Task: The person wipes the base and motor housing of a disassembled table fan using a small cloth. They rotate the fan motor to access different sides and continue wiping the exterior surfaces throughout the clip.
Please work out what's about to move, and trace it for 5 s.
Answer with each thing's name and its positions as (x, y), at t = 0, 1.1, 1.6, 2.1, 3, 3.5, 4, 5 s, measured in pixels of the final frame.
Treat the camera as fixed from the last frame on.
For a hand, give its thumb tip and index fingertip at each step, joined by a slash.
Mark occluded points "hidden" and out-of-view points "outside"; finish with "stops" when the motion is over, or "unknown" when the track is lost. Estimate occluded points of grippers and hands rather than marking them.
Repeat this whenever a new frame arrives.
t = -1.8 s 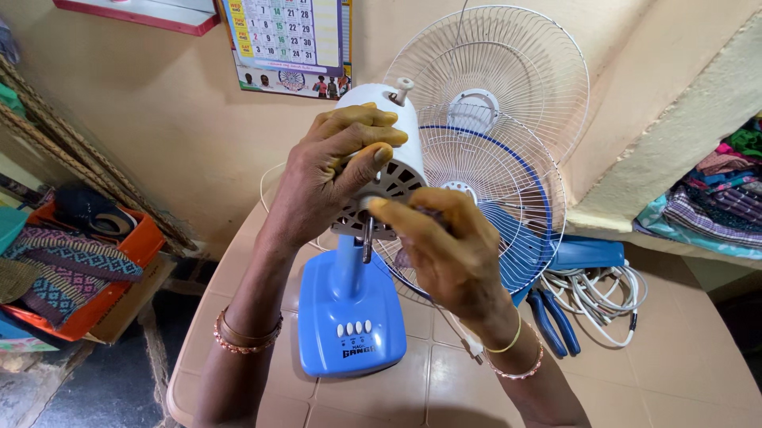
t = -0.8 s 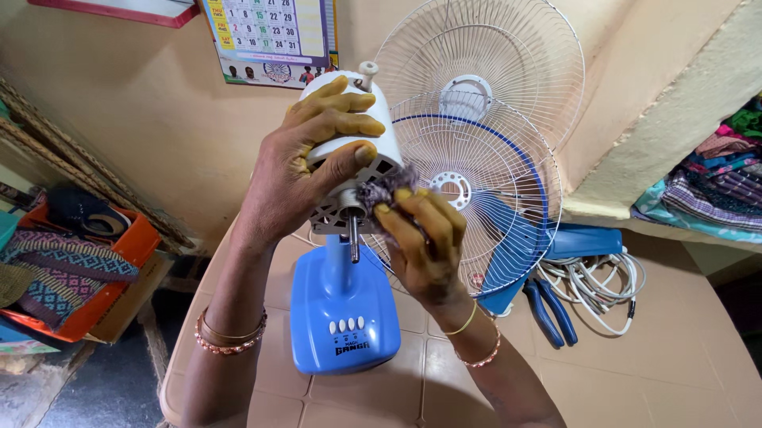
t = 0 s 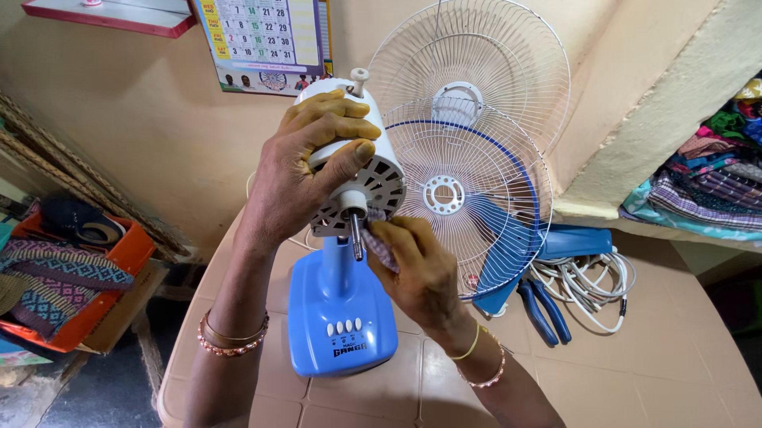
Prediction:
purple checkered cloth: (379, 244) (491, 208) (409, 181) (400, 168) (406, 187) (409, 197) (366, 268) (389, 207)
left hand: (370, 150)/(368, 129) (371, 157)/(374, 134) (363, 159)/(373, 141) (365, 156)/(371, 137) (367, 156)/(372, 137) (366, 156)/(373, 137) (369, 156)/(376, 137) (342, 137)/(370, 128)
right hand: (365, 243)/(375, 218) (501, 219)/(520, 201) (398, 187)/(401, 172) (385, 169)/(386, 155) (366, 176)/(369, 154) (395, 199)/(396, 177) (367, 258)/(362, 246) (376, 221)/(382, 202)

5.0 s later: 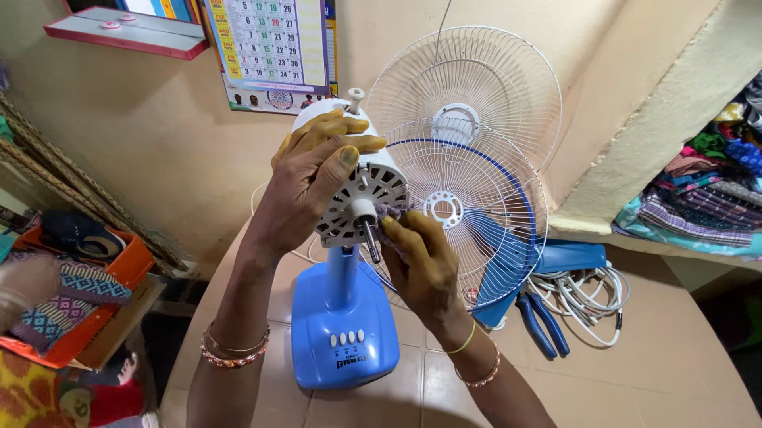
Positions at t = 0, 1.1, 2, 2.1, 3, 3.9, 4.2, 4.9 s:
purple checkered cloth: (393, 216) (427, 316) (411, 327) (405, 324) (387, 304) (362, 331) (263, 263) (313, 240)
left hand: (352, 151)/(377, 143) (346, 172)/(360, 138) (394, 320)/(403, 305) (391, 313)/(396, 307) (354, 304)/(377, 285) (375, 332)/(380, 304) (272, 251)/(242, 256) (321, 244)/(324, 237)
right hand: (380, 230)/(386, 212) (445, 311)/(430, 286) (428, 279)/(416, 268) (437, 277)/(415, 264) (402, 323)/(390, 311) (384, 336)/(390, 284) (395, 243)/(413, 170) (372, 175)/(351, 146)

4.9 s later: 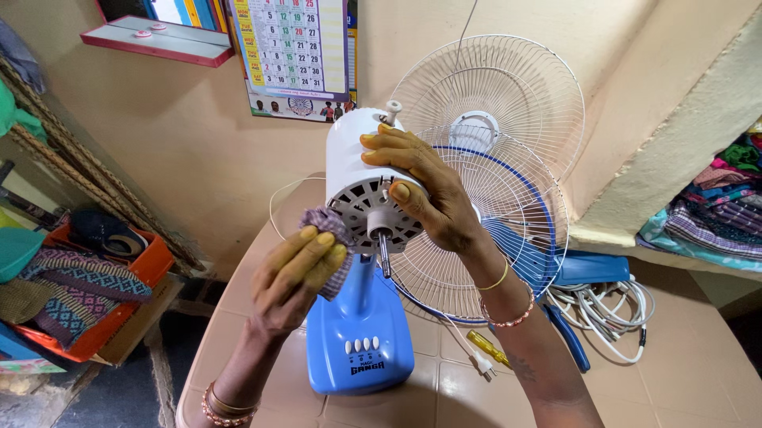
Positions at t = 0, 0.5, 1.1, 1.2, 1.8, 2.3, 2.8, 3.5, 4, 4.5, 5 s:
purple checkered cloth: (330, 247) (325, 262) (316, 212) (319, 237) (319, 171) (315, 117) (324, 126) (325, 145) (308, 153) (303, 158) (292, 147)
left hand: (337, 251)/(341, 245) (316, 256)/(324, 242) (315, 220)/(315, 206) (319, 241)/(326, 227) (323, 180)/(327, 159) (310, 126)/(333, 99) (319, 134)/(347, 106) (309, 168)/(334, 128) (293, 170)/(310, 134) (296, 178)/(299, 144) (290, 161)/(289, 134)
right hand: (391, 186)/(370, 157) (398, 184)/(367, 159) (415, 176)/(373, 154) (415, 177)/(375, 157) (408, 183)/(379, 169) (402, 186)/(380, 168) (404, 189)/(401, 172) (402, 184)/(402, 170) (402, 186)/(403, 174) (398, 184)/(398, 170) (401, 188)/(397, 171)

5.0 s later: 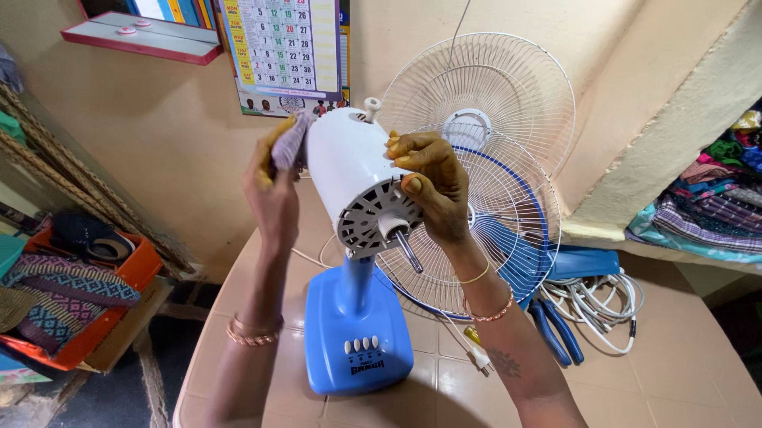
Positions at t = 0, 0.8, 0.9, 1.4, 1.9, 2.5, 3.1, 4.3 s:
purple checkered cloth: (292, 143) hidden hidden hidden hidden hidden (312, 194) (315, 202)
left hand: (291, 157)/(289, 130) (322, 138)/(340, 141) (323, 138)/(342, 142) (329, 158)/(345, 148) (292, 147)/(314, 139) (304, 159)/(324, 149) (303, 196)/(306, 175) (318, 220)/(312, 200)
right hand: (407, 181)/(402, 164) (406, 182)/(402, 163) (406, 183)/(402, 165) (406, 181)/(387, 161) stops

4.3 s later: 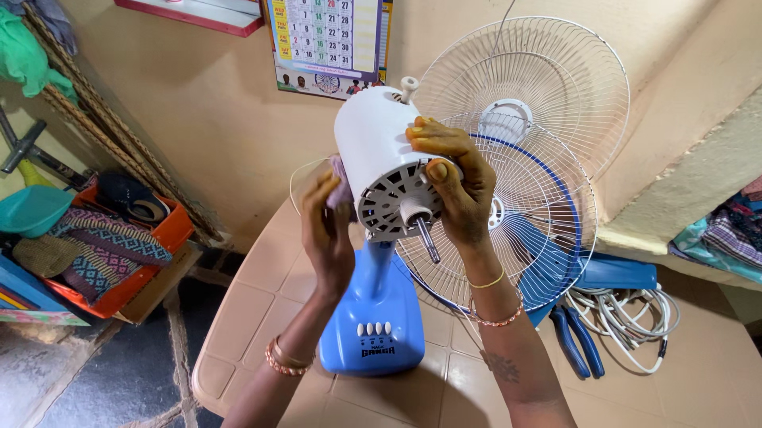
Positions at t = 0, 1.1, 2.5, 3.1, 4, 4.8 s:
purple checkered cloth: (339, 185) (330, 137) (367, 119) (367, 92) (353, 103) (331, 148)
left hand: (341, 204)/(337, 183) (327, 150)/(325, 133) (370, 128)/(365, 108) (389, 98)/(383, 79) (371, 109)/(362, 93) (331, 144)/(331, 137)

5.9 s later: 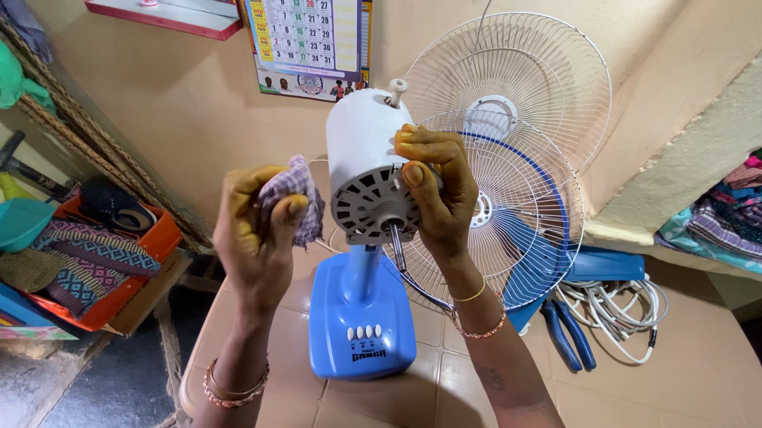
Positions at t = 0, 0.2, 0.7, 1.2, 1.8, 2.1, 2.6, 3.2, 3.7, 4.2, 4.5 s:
purple checkered cloth: (294, 200) (352, 168) (339, 238) (341, 193) (354, 177) (343, 228) (342, 187) (351, 177) (353, 251) (403, 213) (483, 198)
table fan body with white motor and blue base: (376, 207) (377, 210) (377, 205) (376, 209) (377, 209) (376, 205) (381, 206) (381, 209) (378, 204) (375, 170) (378, 206)
left hand: (301, 192)/(282, 167) (360, 215)/(370, 187) (348, 258)/(357, 235) (346, 214)/(360, 191) (352, 213)/(374, 179) (356, 247)/(352, 218) (342, 208)/(357, 179) (337, 214)/(358, 173) (346, 273)/(349, 239) (378, 217)/(367, 177) (380, 118)/(413, 78)
right hand: (409, 165)/(403, 149) (411, 166)/(403, 149) (406, 172)/(404, 151) (416, 169)/(402, 149) (431, 169)/(403, 149) (431, 168)/(404, 149) (431, 165)/(403, 147) (429, 162)/(402, 146) (427, 163)/(401, 145) (434, 239)/(447, 150) (468, 197)/(500, 139)

